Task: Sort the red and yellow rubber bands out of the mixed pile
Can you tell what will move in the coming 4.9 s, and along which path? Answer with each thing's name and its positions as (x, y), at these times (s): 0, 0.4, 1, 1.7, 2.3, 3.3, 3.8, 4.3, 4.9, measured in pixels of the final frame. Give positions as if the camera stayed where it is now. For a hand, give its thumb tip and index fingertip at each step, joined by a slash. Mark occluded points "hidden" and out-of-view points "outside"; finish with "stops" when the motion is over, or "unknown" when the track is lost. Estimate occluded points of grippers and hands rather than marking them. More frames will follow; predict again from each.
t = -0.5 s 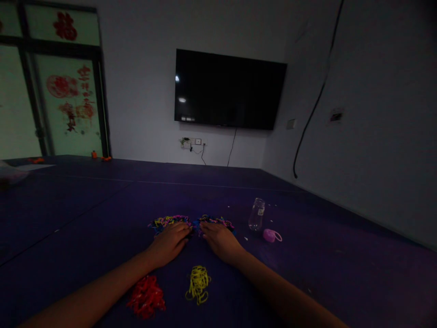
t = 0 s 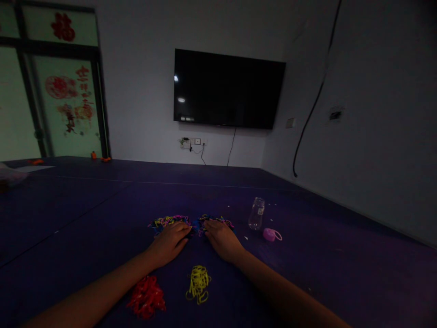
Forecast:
left hand: (186, 239)/(195, 233) (186, 239)/(194, 234) (186, 239)/(194, 235) (183, 238)/(196, 232) (184, 239)/(199, 234) (180, 232)/(187, 230) (176, 237)/(182, 237) (178, 235)/(181, 239) (181, 234)/(188, 237)
right hand: (207, 233)/(201, 227) (207, 233)/(202, 233) (207, 234)/(204, 238) (206, 233)/(199, 226) (203, 240)/(194, 232) (202, 262)/(200, 275) (205, 239)/(210, 250) (202, 243)/(206, 251) (201, 243)/(205, 251)

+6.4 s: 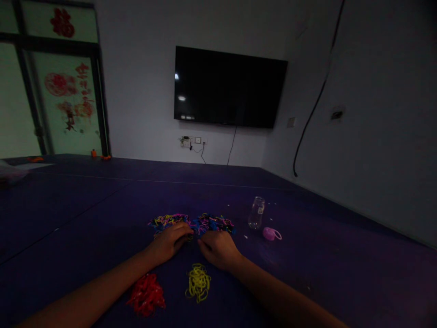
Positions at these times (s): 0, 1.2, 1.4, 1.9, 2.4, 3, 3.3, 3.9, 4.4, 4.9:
yellow rubber band: (189, 239) (197, 259) (196, 270) hidden hidden hidden hidden hidden hidden hidden
left hand: (187, 237)/(196, 236) (183, 232)/(190, 229) (184, 233)/(191, 229) (183, 236)/(191, 233) stops
right hand: (200, 243)/(203, 248) (204, 254)/(189, 255) (200, 258)/(187, 259) (220, 229)/(218, 229) (213, 231)/(204, 226) (206, 244)/(198, 243) (211, 234)/(201, 226) (216, 232)/(212, 234) (213, 232)/(205, 229) (212, 232)/(205, 228)

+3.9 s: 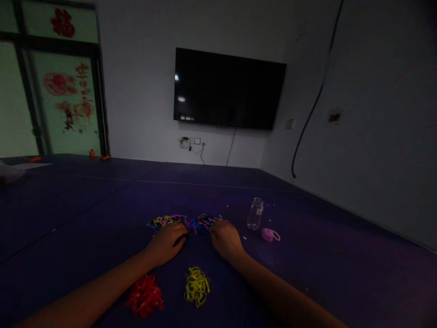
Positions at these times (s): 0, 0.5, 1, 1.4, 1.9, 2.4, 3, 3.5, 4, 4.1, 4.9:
right hand: (214, 233)/(211, 235) (212, 233)/(204, 230) (211, 233)/(203, 229) (211, 233)/(205, 231) (213, 231)/(205, 218) (212, 232)/(206, 228) (212, 232)/(206, 230) (209, 232)/(200, 226) (211, 231)/(206, 224) (211, 232)/(205, 225) (214, 225)/(209, 230)

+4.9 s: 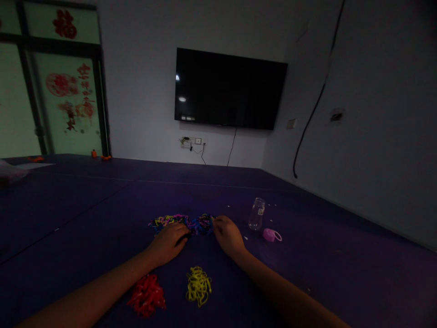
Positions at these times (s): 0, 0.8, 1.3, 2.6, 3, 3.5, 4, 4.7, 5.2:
yellow rubber band: hidden hidden hidden hidden hidden (218, 218) (211, 223) (190, 267) hidden
right hand: (215, 225)/(211, 230) (220, 224)/(215, 228) (220, 223)/(215, 223) (216, 224)/(215, 225) (217, 223)/(215, 227) (222, 216)/(217, 223) (215, 231)/(208, 233) (189, 266)/(187, 264) (198, 249)/(191, 253)

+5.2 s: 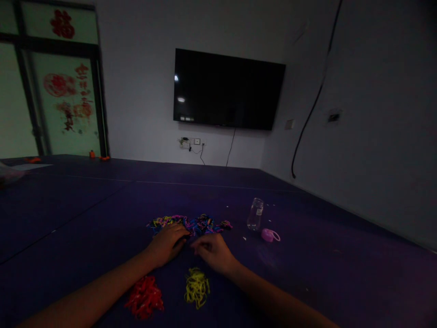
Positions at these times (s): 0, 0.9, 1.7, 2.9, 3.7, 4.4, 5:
right hand: (196, 249)/(190, 254) (211, 231)/(207, 229) (210, 230)/(208, 235) (210, 231)/(203, 231) stops

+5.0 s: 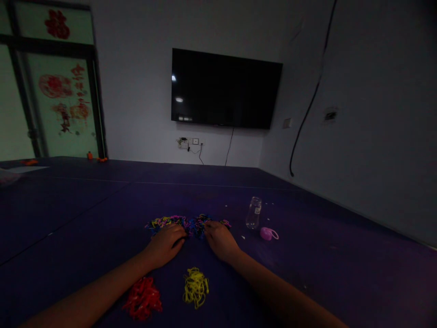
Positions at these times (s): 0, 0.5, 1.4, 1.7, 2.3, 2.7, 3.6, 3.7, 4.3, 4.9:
right hand: (206, 232)/(201, 232) (207, 231)/(201, 231) (212, 227)/(206, 225) (210, 228)/(205, 225) (211, 229)/(204, 227) (211, 229)/(205, 229) (208, 230)/(201, 229) (208, 231)/(202, 229) (209, 231)/(203, 232) (210, 223)/(204, 230)

